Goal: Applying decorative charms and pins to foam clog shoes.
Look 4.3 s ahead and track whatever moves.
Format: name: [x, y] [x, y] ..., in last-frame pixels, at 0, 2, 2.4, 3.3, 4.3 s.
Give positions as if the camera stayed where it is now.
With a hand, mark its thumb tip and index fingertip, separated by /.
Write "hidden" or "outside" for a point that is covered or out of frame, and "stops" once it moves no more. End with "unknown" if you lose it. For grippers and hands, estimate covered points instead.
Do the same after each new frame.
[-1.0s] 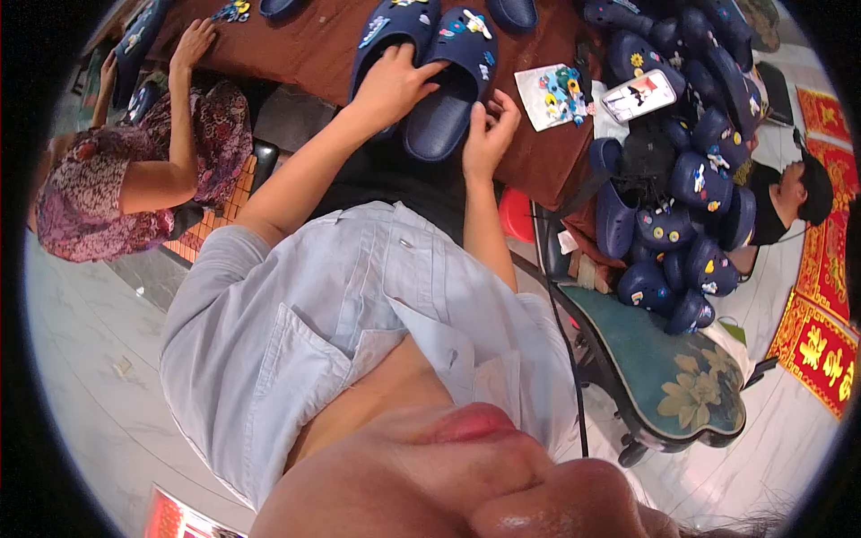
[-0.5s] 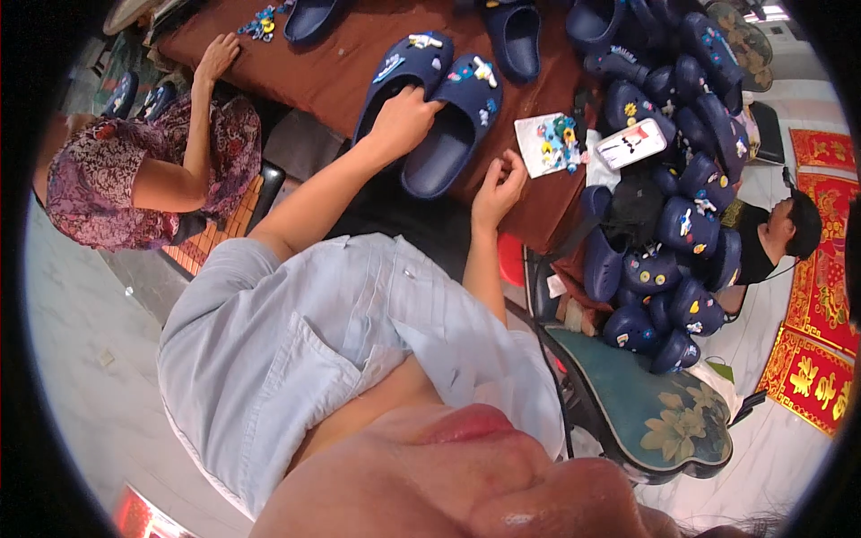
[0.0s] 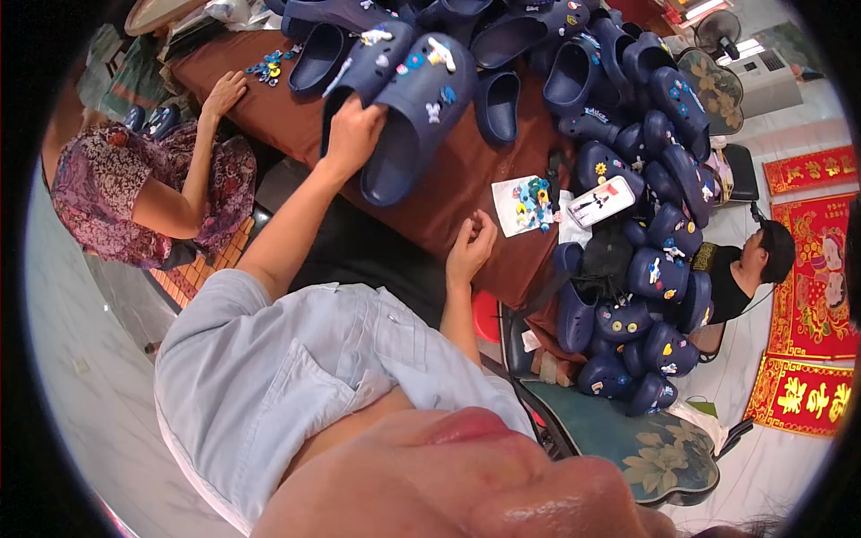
left hand: [383, 117]/[384, 109] outside outside outside [414, 141]/[425, 135]
right hand: [471, 222]/[479, 213] [447, 218]/[455, 210] [446, 217]/[454, 211] [451, 215]/[457, 210] [556, 198]/[555, 206]

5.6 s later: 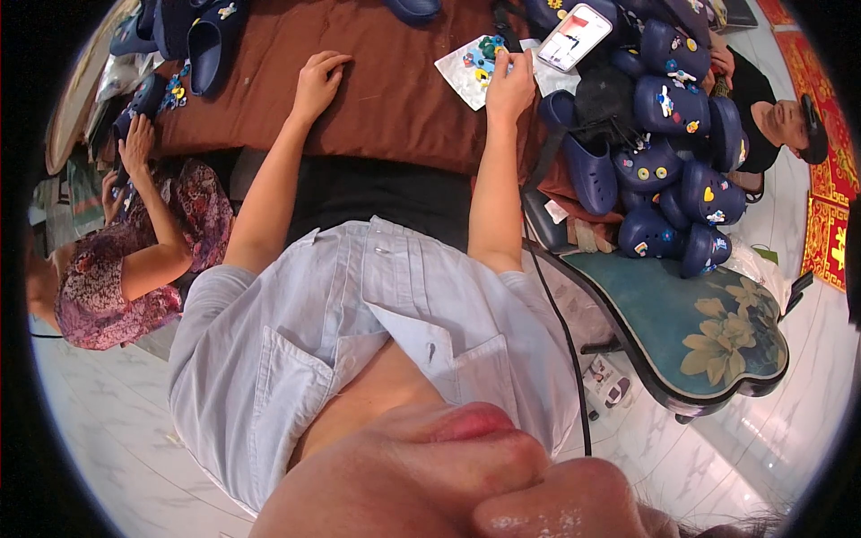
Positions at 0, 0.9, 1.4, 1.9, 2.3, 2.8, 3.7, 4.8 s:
navy clog with yellow charm: [413, 8] [413, 8] [413, 8] [413, 8] [413, 8] [413, 8] [392, 5] [334, 87]
left hand: [339, 67]/[349, 55] [344, 48]/[349, 37] outside outside outside outside outside outside
right hand: [501, 54]/[508, 58] [414, 94]/[422, 94] [422, 92]/[429, 96] [421, 92]/[428, 96] [420, 92]/[427, 96] [425, 91]/[431, 94] [411, 25]/[428, 14] [359, 111]/[378, 99]

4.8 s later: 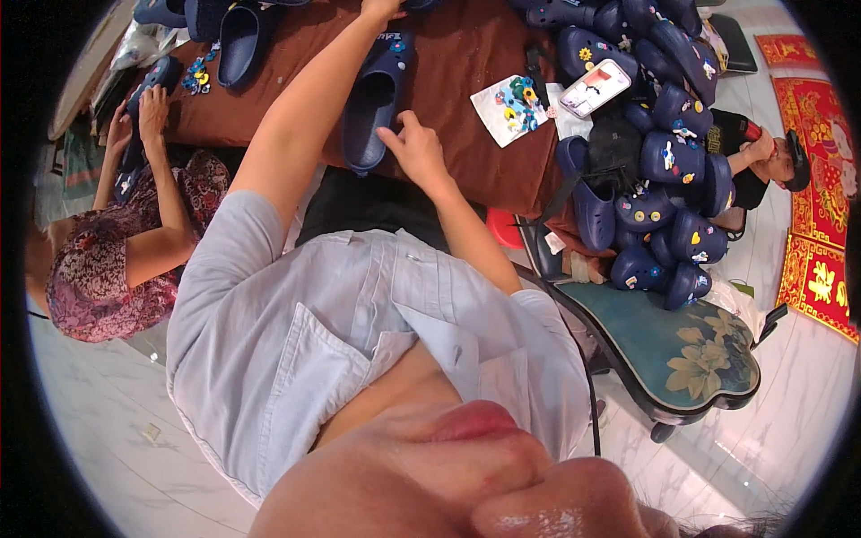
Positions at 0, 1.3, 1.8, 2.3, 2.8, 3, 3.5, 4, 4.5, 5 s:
navy clog with yellow charm: [375, 101] [374, 105] [374, 105] [383, 69] [377, 76] stops
navy clog with small round charms: hidden [463, 92] [440, 110] stops
blue and white lettering charm: hidden [471, 19] [458, 51] [461, 58] [461, 58] [461, 58] [461, 58] [461, 58] [459, 52] hidden
left hand: outside outside [449, 5]/outside [409, 113]/[416, 77] [419, 99]/[430, 58] stops
right hand: [398, 130]/[416, 121] [474, 140]/[499, 105] [462, 140]/[479, 126] [459, 66]/[478, 70] [465, 78]/[480, 82] [467, 83]/[475, 83] [478, 96]/[474, 95] [481, 76]/[484, 81] [461, 56]/[479, 58] [454, 44]/[475, 43]

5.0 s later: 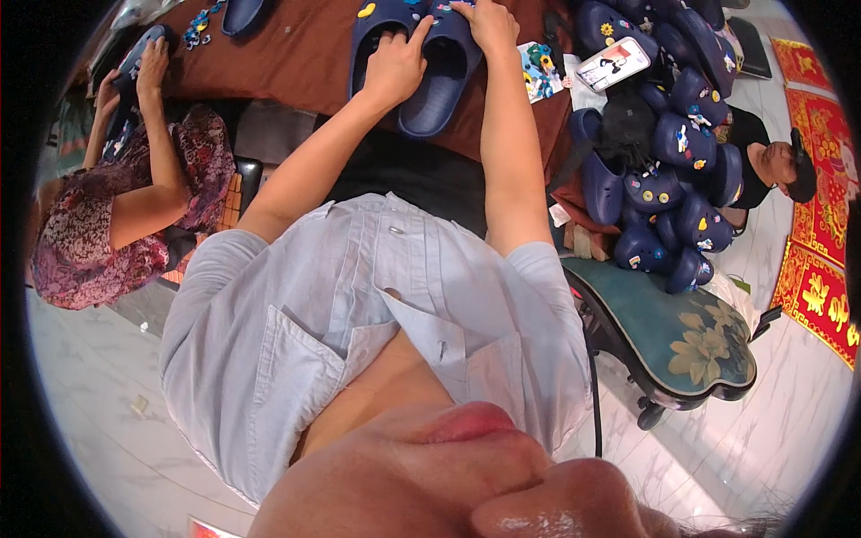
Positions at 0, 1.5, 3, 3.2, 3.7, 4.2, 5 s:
blue and white lettering charm: hidden hidden [491, 3] [541, 43] hidden hidden hidden
right hand: [461, 3]/[483, 3] outside [485, 2]/[497, 4] [531, 40]/[544, 43] [474, 24]/[496, 39] [483, 30]/[487, 26] [540, 63]/[541, 66]

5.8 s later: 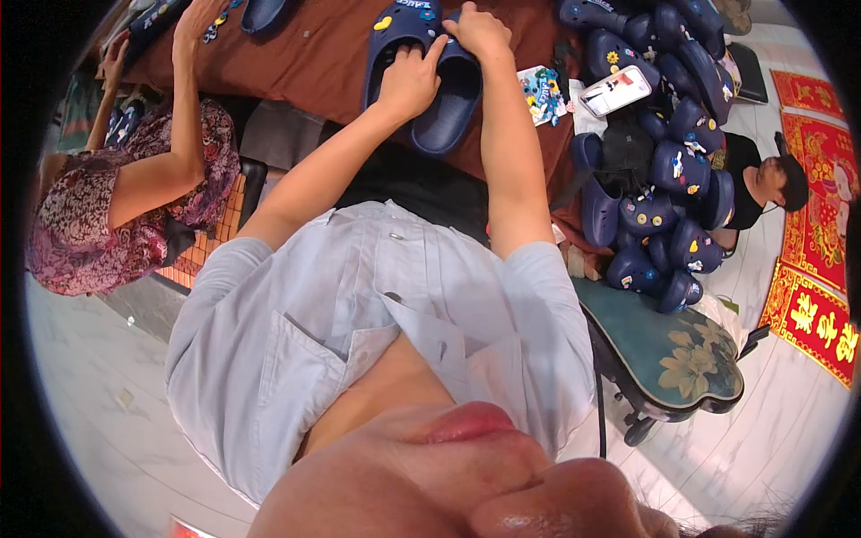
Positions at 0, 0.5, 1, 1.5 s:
left hand: [436, 76]/[448, 36] [438, 78]/[448, 35] [442, 76]/[430, 17] [435, 77]/[432, 19]
right hand: [445, 24]/[468, 16] [532, 67]/[534, 70] [447, 40]/[456, 34] [446, 35]/[449, 34]

